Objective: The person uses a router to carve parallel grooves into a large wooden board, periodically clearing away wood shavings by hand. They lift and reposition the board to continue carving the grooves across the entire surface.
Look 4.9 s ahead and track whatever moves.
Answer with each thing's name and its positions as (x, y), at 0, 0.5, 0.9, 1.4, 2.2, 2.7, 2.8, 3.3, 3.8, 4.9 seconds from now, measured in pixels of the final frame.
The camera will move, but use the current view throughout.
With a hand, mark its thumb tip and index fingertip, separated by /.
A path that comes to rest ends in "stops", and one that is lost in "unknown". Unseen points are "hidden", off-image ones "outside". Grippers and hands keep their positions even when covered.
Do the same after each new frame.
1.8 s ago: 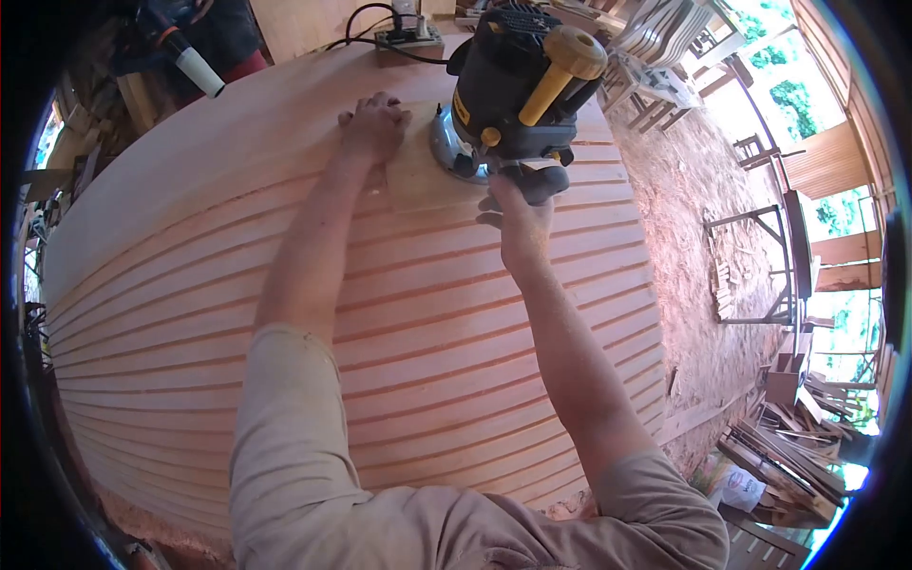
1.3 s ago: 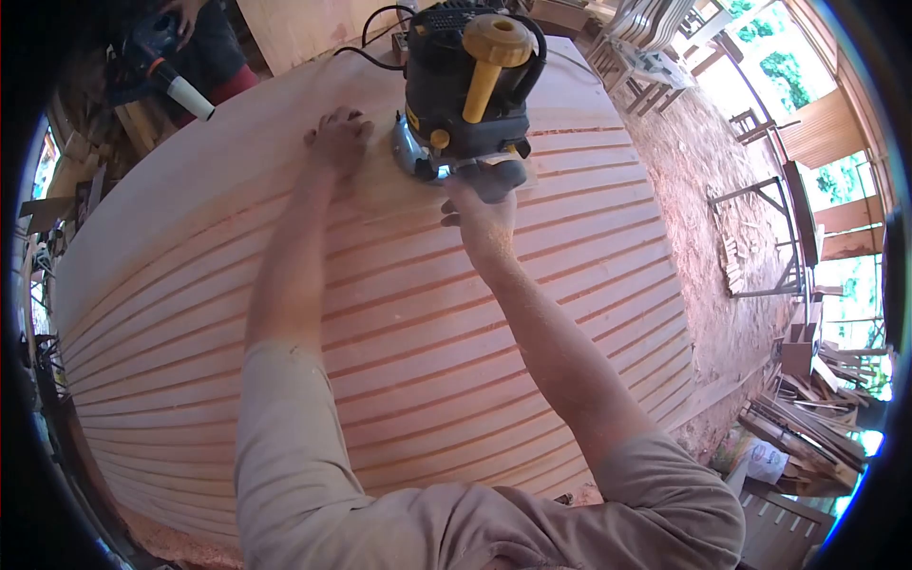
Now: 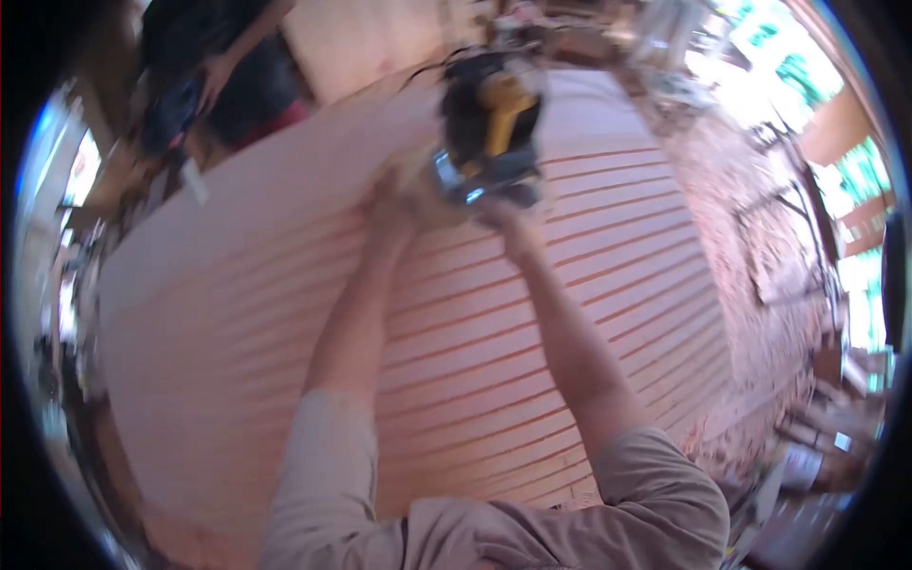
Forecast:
black and yellow router with wooden base plate: (484, 135) (494, 130) (479, 126) (362, 162) (315, 191) (320, 189) (316, 194) (311, 197) (314, 204) (255, 205)
left hand: (409, 195)/(392, 174) (432, 228)/(415, 217) (417, 235)/(404, 228) (177, 461)/(177, 467) (247, 498)/(242, 510) (306, 491)/(303, 498) (315, 491)/(309, 499) (378, 491)/(347, 513) (336, 520)/(341, 511) (258, 460)/(273, 462)
right hand: (486, 202)/(487, 190) (514, 192)/(509, 180) (503, 195)/(494, 186) (370, 231)/(375, 217) (321, 248)/(329, 234) (322, 244)/(330, 230) (320, 245)/(330, 229) (313, 247)/(325, 228) (311, 250)/(321, 233) (270, 255)/(281, 247)

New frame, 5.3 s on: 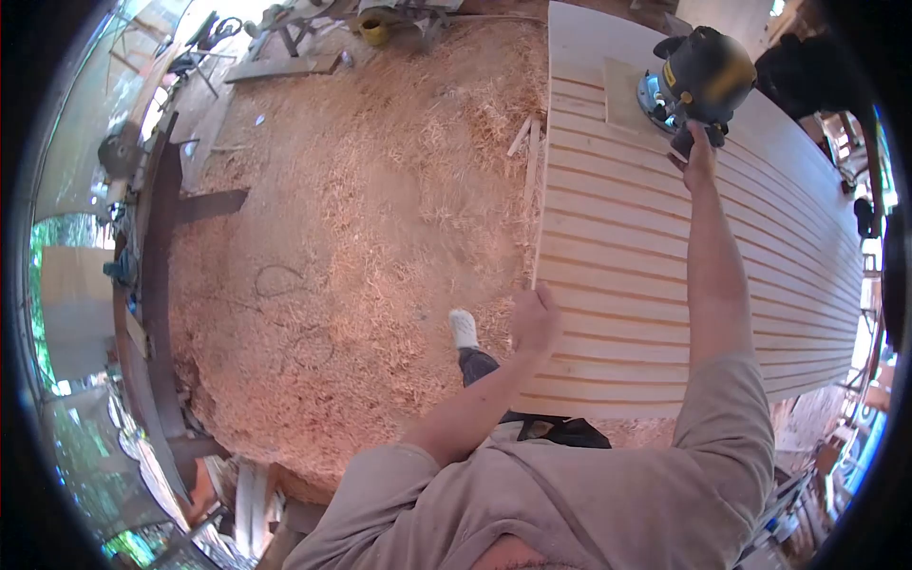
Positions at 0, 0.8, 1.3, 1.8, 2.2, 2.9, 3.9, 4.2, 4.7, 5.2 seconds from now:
black and yellow router with wooden base plate: (694, 85) (690, 93) (683, 111) (665, 114) (649, 116) (601, 106) (565, 98) (570, 104) (561, 97) (561, 103)
left hand: (539, 285)/(533, 298) (271, 305)/(278, 318) (473, 35)/(467, 45) (681, 62)/(671, 72) (679, 66)/(667, 76) (633, 55)/(621, 64) (590, 49)/(580, 59) (588, 50)/(579, 66) (576, 53)/(563, 64) (577, 57)/(567, 70)
right hand: (689, 122)/(687, 125) (690, 133)/(682, 146) (685, 145)/(680, 158) (683, 152)/(688, 160) (680, 152)/(677, 149) (631, 142)/(630, 141) (582, 126)/(580, 131) (581, 138)/(578, 144) (565, 134)/(574, 140) (566, 132)/(572, 137)

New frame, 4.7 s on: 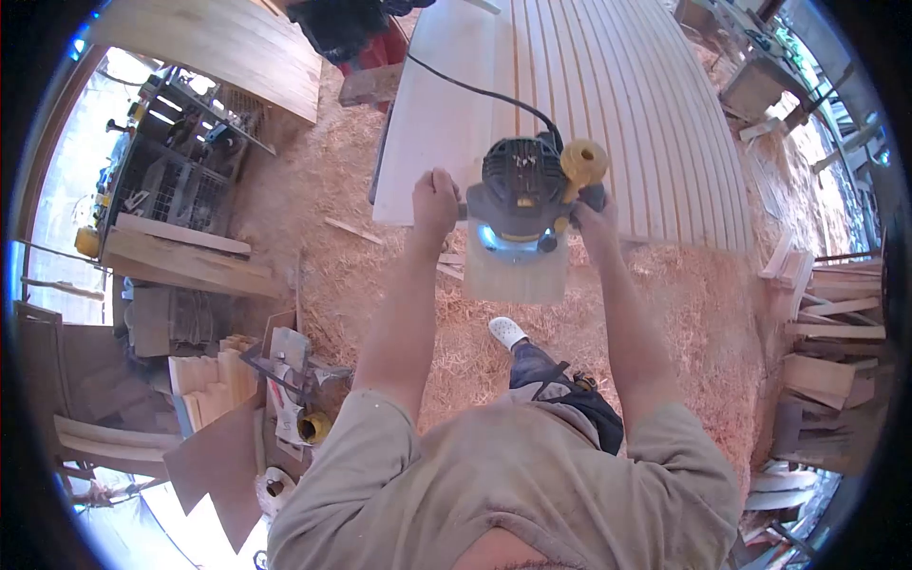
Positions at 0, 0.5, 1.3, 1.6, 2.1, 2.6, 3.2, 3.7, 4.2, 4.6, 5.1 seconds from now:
black and yellow router with wooden base plate: (519, 199) (532, 200) (512, 169) (512, 182) (512, 178) (505, 195) (513, 206) (516, 207) (511, 202) (512, 198) (511, 191)
left hand: (439, 168)/(451, 190) (445, 167)/(459, 187) (429, 150)/(438, 158) (432, 160)/(435, 166) (435, 166)/(434, 166) (425, 170)/(439, 182) (426, 184)/(439, 195) (426, 180)/(441, 199) (426, 173)/(438, 188) (424, 169)/(440, 181) (420, 163)/(429, 179)
right hand: (576, 202)/(579, 192) (580, 199)/(580, 193) (568, 173)/(568, 173) (566, 186)/(567, 184) (563, 188)/(560, 192) (556, 201)/(559, 198) (561, 211)/(561, 213) (564, 211)/(565, 204) (565, 196)/(565, 192) (565, 182)/(563, 189) (573, 174)/(567, 173)

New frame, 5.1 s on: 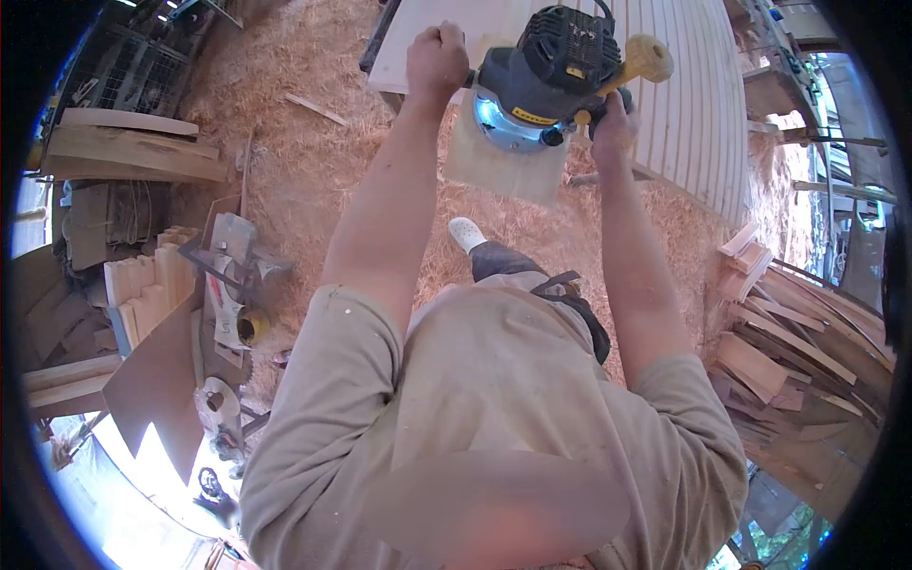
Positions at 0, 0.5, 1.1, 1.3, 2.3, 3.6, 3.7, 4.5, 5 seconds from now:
black and yellow router with wooden base plate: (542, 83) (546, 78) (534, 65) (526, 58) (538, 19) outside outside outside outside
left hand: (449, 23)/(448, 46) (454, 19)/(450, 43) (448, 13)/(452, 31) (440, 13)/(443, 30) outside outside outside outside outside
right hand: (609, 88)/(601, 86) (618, 80)/(605, 85) (613, 79)/(599, 78) (608, 72)/(596, 69) (618, 31)/(599, 38) (618, 4)/(601, 11) (619, 2)/(601, 10) outside/(609, 7) outside

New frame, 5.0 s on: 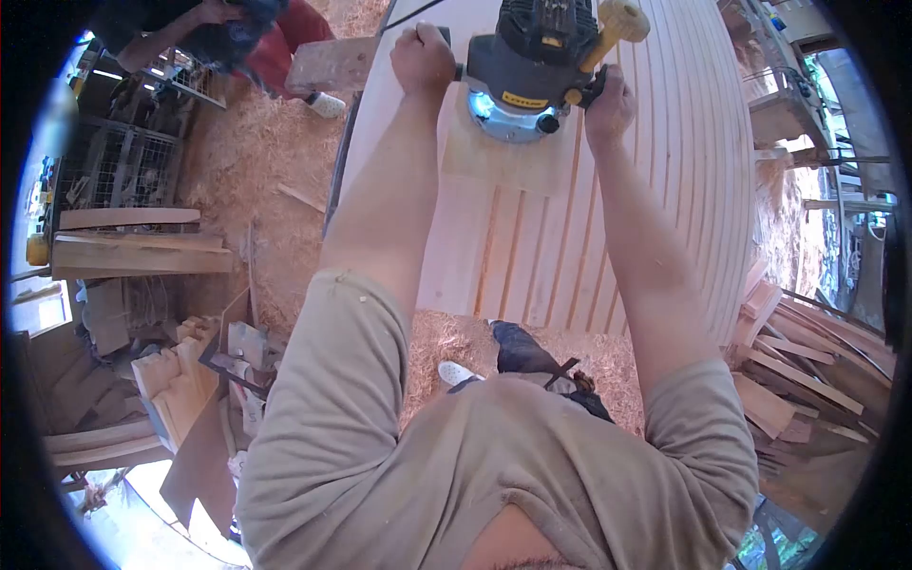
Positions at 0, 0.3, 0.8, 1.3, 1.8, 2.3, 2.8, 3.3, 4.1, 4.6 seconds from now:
black and yellow router with wooden base plate: (530, 67) (531, 60) (530, 43) (527, 27) (527, 18) (526, 7) (525, 4) (519, 1) outside outside
left hand: (422, 24)/(430, 39) (431, 10)/(450, 34) (433, 2)/(441, 17) outside/(438, 8) outside outside outside outside (413, 180)/(390, 169) (460, 251)/(450, 264)
right hand: (614, 67)/(593, 80) (617, 54)/(598, 66) (613, 43)/(593, 56) (606, 31)/(586, 46) (604, 20)/(583, 35) (601, 10)/(584, 26) (530, 98)/(561, 69) (503, 108)/(549, 61) (505, 78)/(546, 32) (504, 48)/(523, 18)

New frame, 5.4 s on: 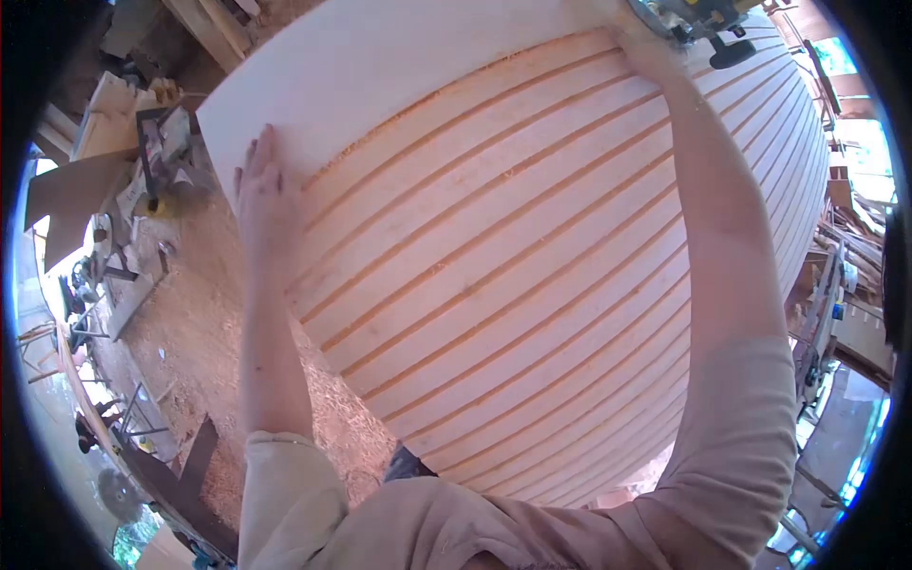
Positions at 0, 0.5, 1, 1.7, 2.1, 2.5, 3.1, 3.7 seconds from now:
black and yellow router with wooden base plate: (691, 17) outside outside outside outside outside stops
left hand: (285, 162)/(274, 136) (286, 168)/(276, 156) (249, 206)/(248, 207) (243, 214)/(252, 220) (228, 222)/(241, 231) (216, 257)/(227, 260) (390, 475)/(383, 471) (381, 479)/(392, 468)
right hand: (609, 30)/(619, 14) (619, 25)/(625, 2) (608, 17)/outside (618, 35)/(619, 19) (624, 30)/(640, 23) (631, 28)/(634, 16) (644, 20)/(643, 7) (659, 15)/outside

